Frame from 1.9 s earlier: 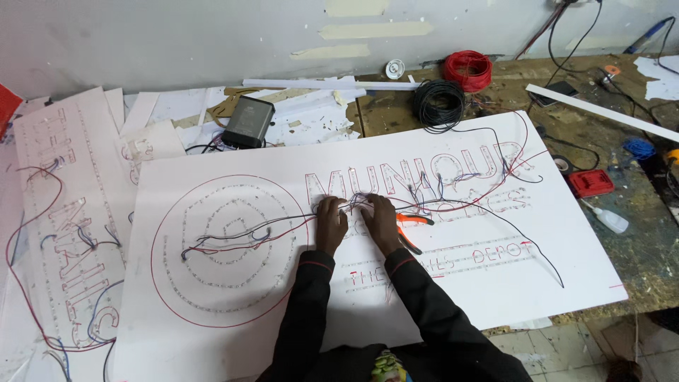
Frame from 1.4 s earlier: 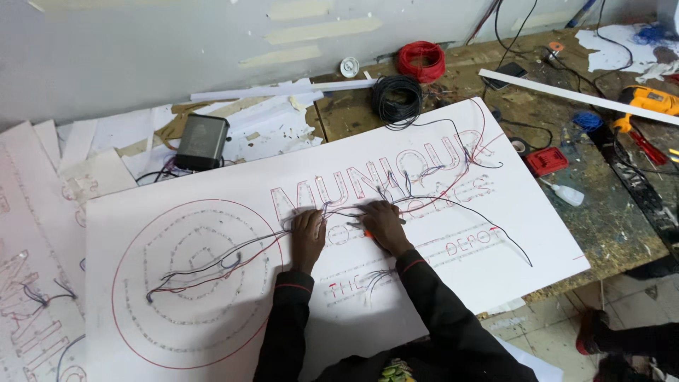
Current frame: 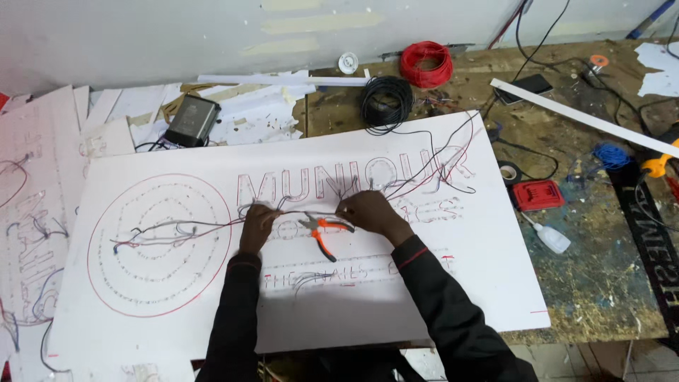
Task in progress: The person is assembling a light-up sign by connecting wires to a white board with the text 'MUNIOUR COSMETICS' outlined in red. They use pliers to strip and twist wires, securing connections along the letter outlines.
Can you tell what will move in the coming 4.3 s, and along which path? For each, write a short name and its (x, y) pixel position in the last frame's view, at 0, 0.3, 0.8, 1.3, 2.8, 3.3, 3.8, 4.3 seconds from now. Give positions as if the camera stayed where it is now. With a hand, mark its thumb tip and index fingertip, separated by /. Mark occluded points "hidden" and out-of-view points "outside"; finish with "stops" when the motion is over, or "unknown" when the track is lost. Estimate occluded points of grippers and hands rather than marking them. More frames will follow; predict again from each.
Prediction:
orange-handled pliers: (319, 228) (319, 228) (319, 228) (319, 228) (342, 236) (352, 210) (343, 214) (344, 231)
bunch of red and black wires: (297, 212) (305, 205) (300, 210) (290, 211) (300, 201) (298, 199) (298, 201) (305, 198)
left hand: (278, 214)/(284, 209) (279, 210)/(285, 207) (281, 219)/(283, 214) (321, 206)/(328, 213) (310, 195)/(319, 197) (319, 202)/(313, 200) (317, 202)/(315, 198) (323, 196)/(322, 191)
right hand: (339, 214)/(339, 212) (361, 198)/(364, 196) (361, 207)/(367, 207) (354, 205)/(355, 201) (339, 241)/(338, 240) (351, 215)/(353, 216) (340, 218)/(343, 221) (343, 232)/(332, 245)

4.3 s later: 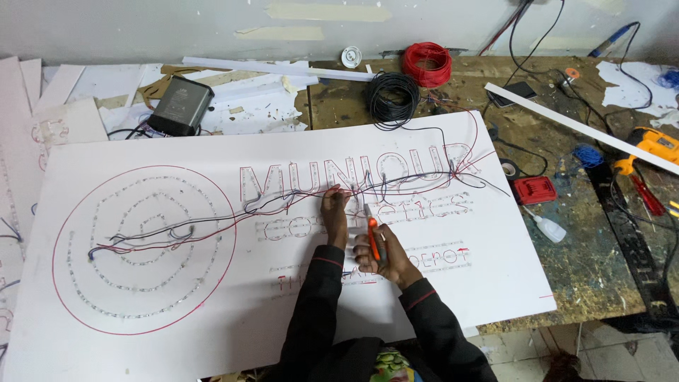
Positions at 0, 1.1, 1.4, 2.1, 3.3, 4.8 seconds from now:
orange-handled pliers: (372, 226) (361, 201) (363, 201) (364, 199) (372, 198) (359, 195)
left hand: (341, 191)/(338, 185) (322, 185)/(332, 173) (321, 189)/(330, 173) (318, 194)/(328, 176) (342, 177)/(348, 185) (344, 185)/(341, 180)
right hand: (373, 228)/(359, 241) (353, 204)/(364, 208) (356, 208)/(370, 204) (364, 207)/(375, 201) (364, 216)/(373, 216) (352, 197)/(363, 205)

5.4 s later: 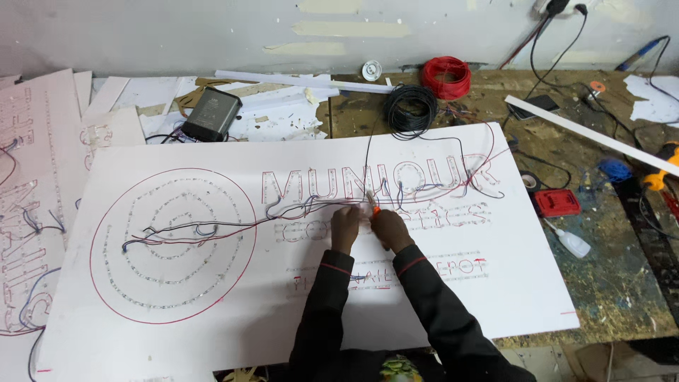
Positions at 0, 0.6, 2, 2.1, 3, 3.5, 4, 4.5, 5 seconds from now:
orange-handled pliers: (376, 210) (377, 205) (400, 215) stops
left hand: (360, 205)/(360, 218) (333, 191)/(342, 181) (341, 198)/(349, 195) (339, 196)/(347, 195) (362, 200)/(363, 197) (360, 198)/(362, 200) (358, 200)/(360, 201) (360, 204)/(362, 204) (358, 215)/(362, 215)
right hand: (372, 219)/(379, 222) (373, 210)/(380, 208) (364, 194)/(363, 183) (368, 194)/(366, 187) (388, 198)/(384, 196) (383, 195)/(383, 193) (389, 201)/(388, 197) (392, 203)/(392, 202) (391, 200)/(385, 195)

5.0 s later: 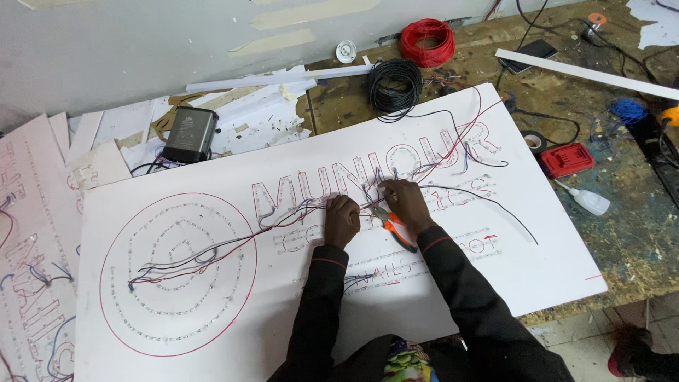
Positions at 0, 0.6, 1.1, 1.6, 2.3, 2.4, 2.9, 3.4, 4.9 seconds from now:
left hand: (354, 211)/(358, 211) (345, 209)/(355, 216) (354, 211)/(357, 208) (355, 198)/(356, 198) (357, 216)/(356, 210) (358, 215)/(359, 209) (357, 202)/(358, 202) (354, 196)/(360, 195) (368, 201)/(357, 201)
right hand: (385, 190)/(378, 186) (371, 184)/(365, 188) (374, 201)/(373, 202) (373, 199)/(375, 192) (370, 221)/(374, 224) (370, 217)/(370, 219) (368, 212)/(370, 210) (358, 221)/(359, 218) (357, 194)/(356, 190)

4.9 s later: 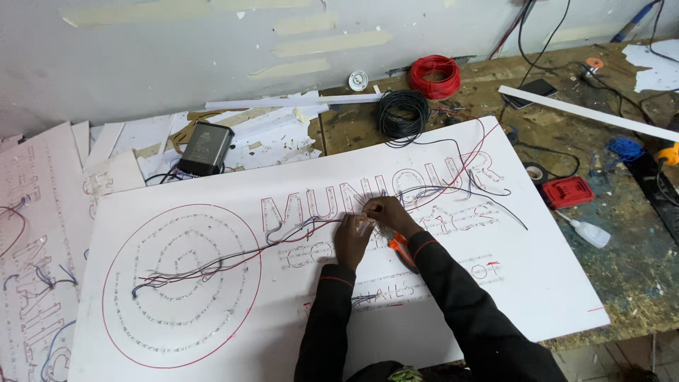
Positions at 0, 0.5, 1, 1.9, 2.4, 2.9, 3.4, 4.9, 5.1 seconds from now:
right hand: (364, 215)/(362, 211) (365, 214)/(367, 212) (373, 228)/(376, 230) (367, 223)/(369, 220) (368, 216)/(373, 219) (368, 229)/(371, 225) (373, 225)/(374, 225) (372, 225)/(373, 219) (370, 217)/(380, 222)

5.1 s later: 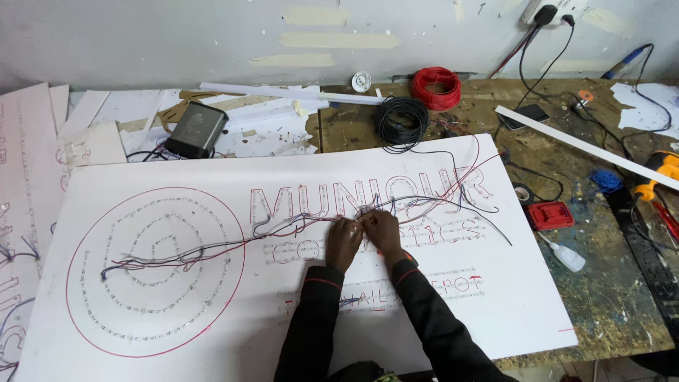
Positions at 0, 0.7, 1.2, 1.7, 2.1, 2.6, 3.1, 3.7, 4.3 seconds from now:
right hand: (362, 219)/(371, 225) (365, 227)/(365, 228) (367, 226)/(370, 223) (358, 235)/(367, 233) (361, 231)/(368, 225) (362, 220)/(364, 220) (365, 219)/(370, 216) (386, 234)/(388, 230) (368, 229)/(370, 227)

